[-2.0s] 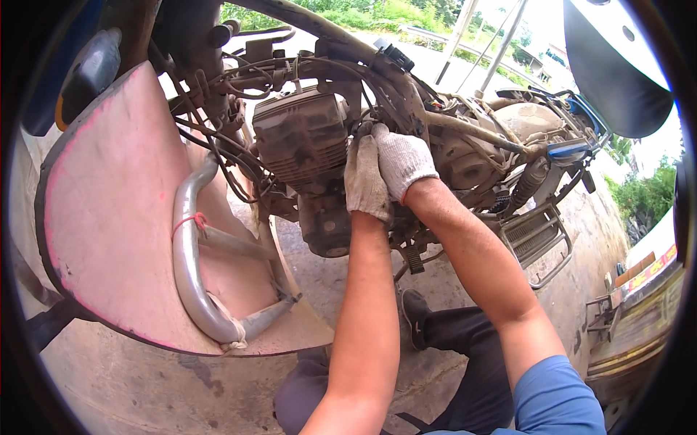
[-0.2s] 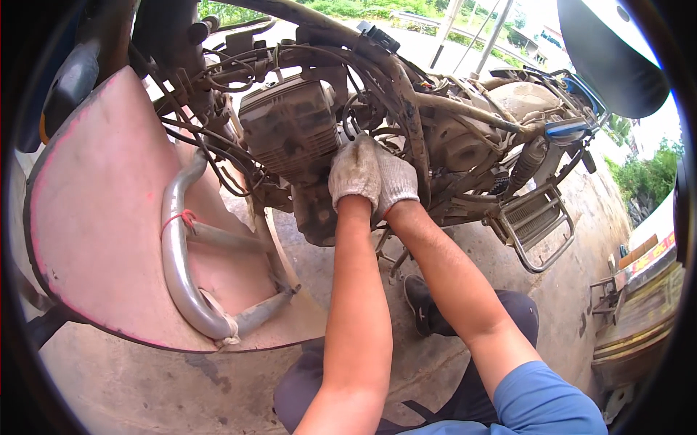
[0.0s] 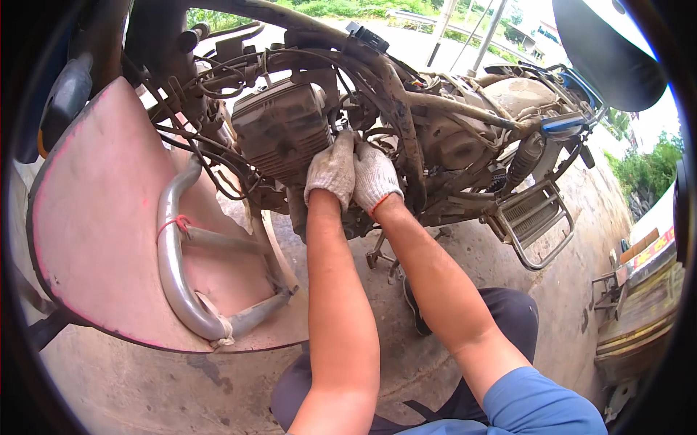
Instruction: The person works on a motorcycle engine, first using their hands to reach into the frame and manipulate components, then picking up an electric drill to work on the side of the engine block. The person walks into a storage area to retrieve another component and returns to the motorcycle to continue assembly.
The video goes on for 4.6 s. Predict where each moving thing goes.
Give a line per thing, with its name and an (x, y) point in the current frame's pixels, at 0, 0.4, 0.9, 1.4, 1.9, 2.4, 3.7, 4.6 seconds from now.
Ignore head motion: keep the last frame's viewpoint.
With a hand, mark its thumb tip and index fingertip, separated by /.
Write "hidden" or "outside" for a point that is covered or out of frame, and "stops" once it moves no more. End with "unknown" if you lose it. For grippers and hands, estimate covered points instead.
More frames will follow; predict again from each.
silver socket wrench: hidden (341, 176) hidden hidden hidden hidden hidden (470, 245)
left hand: (346, 132)/(345, 144) (330, 164)/(320, 144) (340, 168)/(335, 166) (333, 143)/(329, 131) (340, 145)/(332, 131) (343, 144)/(339, 129) (353, 143)/(351, 133) (466, 173)/(478, 158)
right hand: (346, 157)/(349, 154) (356, 184)/(344, 179) (366, 129)/(350, 122) (364, 126)/(355, 110) (364, 123)/(351, 107) (370, 127)/(356, 110) (374, 121)/(347, 111) (479, 232)/(457, 238)

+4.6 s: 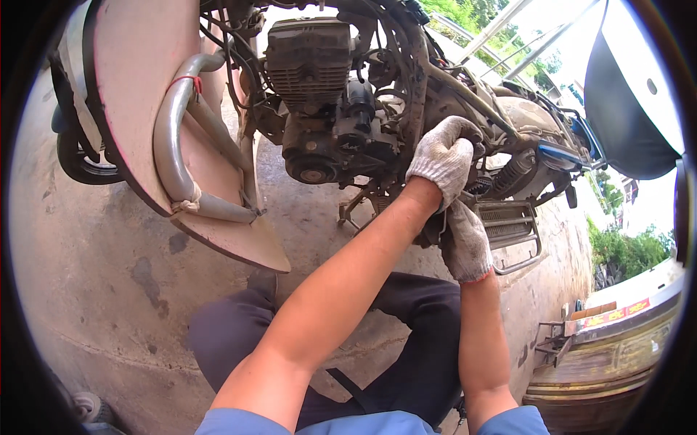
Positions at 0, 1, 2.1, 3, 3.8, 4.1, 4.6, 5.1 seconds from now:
silver socket wrench: (444, 222) (457, 356) stops
left hand: (464, 145)/(478, 137) (504, 285)/(500, 286) (489, 273)/(483, 271) outside unknown
right hand: (460, 201)/(438, 203) (415, 364)/(410, 365) unknown

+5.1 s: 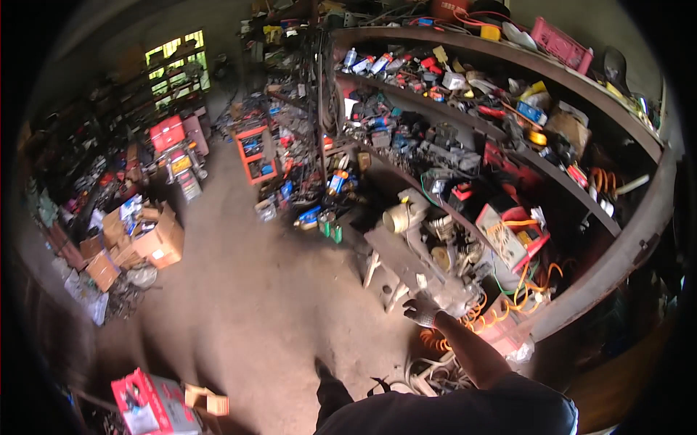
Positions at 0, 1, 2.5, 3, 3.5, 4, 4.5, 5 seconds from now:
left hand: (269, 433)/(274, 434) (271, 313)/(276, 315) (468, 388)/(464, 382) outside unknown
right hand: (412, 315)/(411, 308) (421, 148)/(422, 142) unknown

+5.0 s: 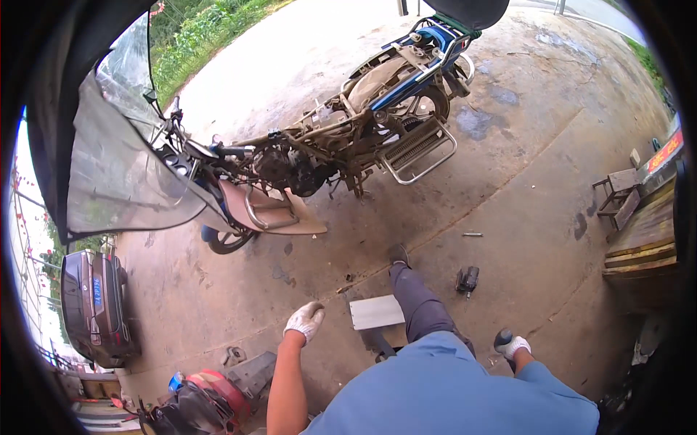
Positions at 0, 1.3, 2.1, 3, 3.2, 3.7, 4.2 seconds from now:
teal cordless drill: (504, 340) (337, 188) (343, 157) (332, 158) stops
left hand: (322, 313)/(321, 308) (316, 174)/(322, 170) (315, 149)/(319, 142) stops
right hand: (499, 345)/(508, 341) (334, 202)/(333, 193) (343, 158)/(341, 145) (328, 161)/(321, 151) (327, 163)/(324, 148) (322, 157)/(320, 150) (323, 158)/(322, 150)

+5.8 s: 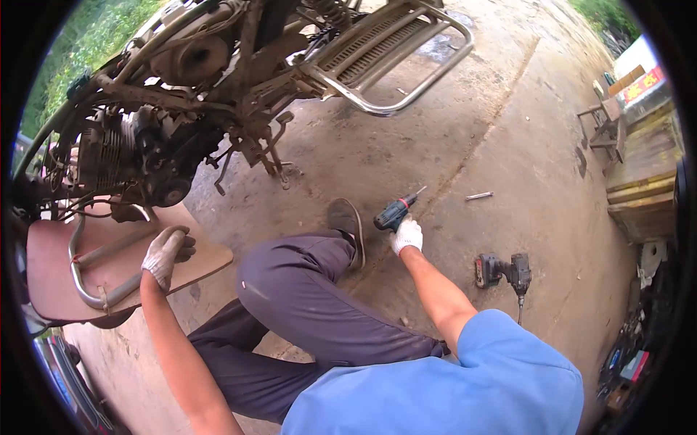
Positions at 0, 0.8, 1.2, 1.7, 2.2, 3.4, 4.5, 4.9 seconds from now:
left hand: (180, 232)/(188, 231) (141, 127)/(138, 117) (146, 107)/(138, 100) (150, 109)/(141, 103) (152, 104)/(137, 98) (148, 102)/(137, 93) (124, 182)/(126, 176) (130, 138)/(134, 128)
right hand: (395, 232)/(409, 218) (246, 124)/(245, 110) (142, 111)/(144, 111) (150, 107)/(149, 108) (150, 106)/(148, 105) (148, 93)/(142, 95) (132, 119)/(129, 116) (147, 101)/(134, 101)

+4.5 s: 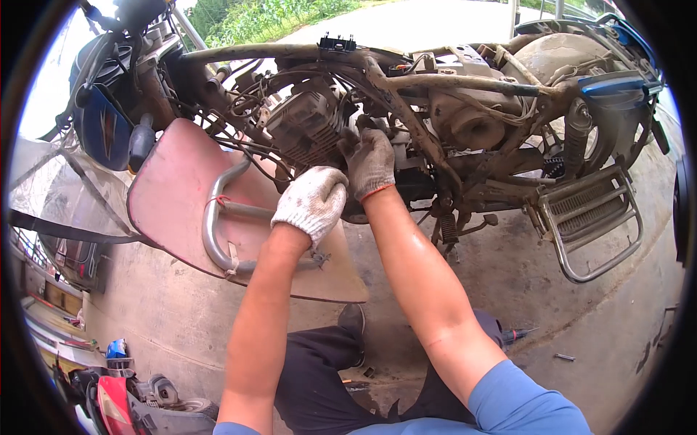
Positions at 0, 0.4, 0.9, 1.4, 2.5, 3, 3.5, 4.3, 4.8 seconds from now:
silver socket wrench: (564, 357) (564, 357) (564, 357) (564, 357) (564, 357) (564, 357) (564, 357) (564, 357) (548, 325)
left hand: (339, 186)/(341, 181) (357, 144)/(362, 135) (355, 133)/(352, 124) (355, 133)/(354, 126) (361, 133)/(361, 123) (364, 133)/(364, 129) (373, 250)/(376, 242) (331, 278)/(331, 277) (380, 281)/(378, 273)
right hand: (368, 128)/(363, 121) (386, 120)/(372, 109) (374, 114)/(365, 104) (379, 111)/(363, 99) (387, 116)/(372, 103) (387, 103)/(369, 94) (439, 281)/(433, 291) (551, 359)/(558, 352) (554, 339)/(560, 336)

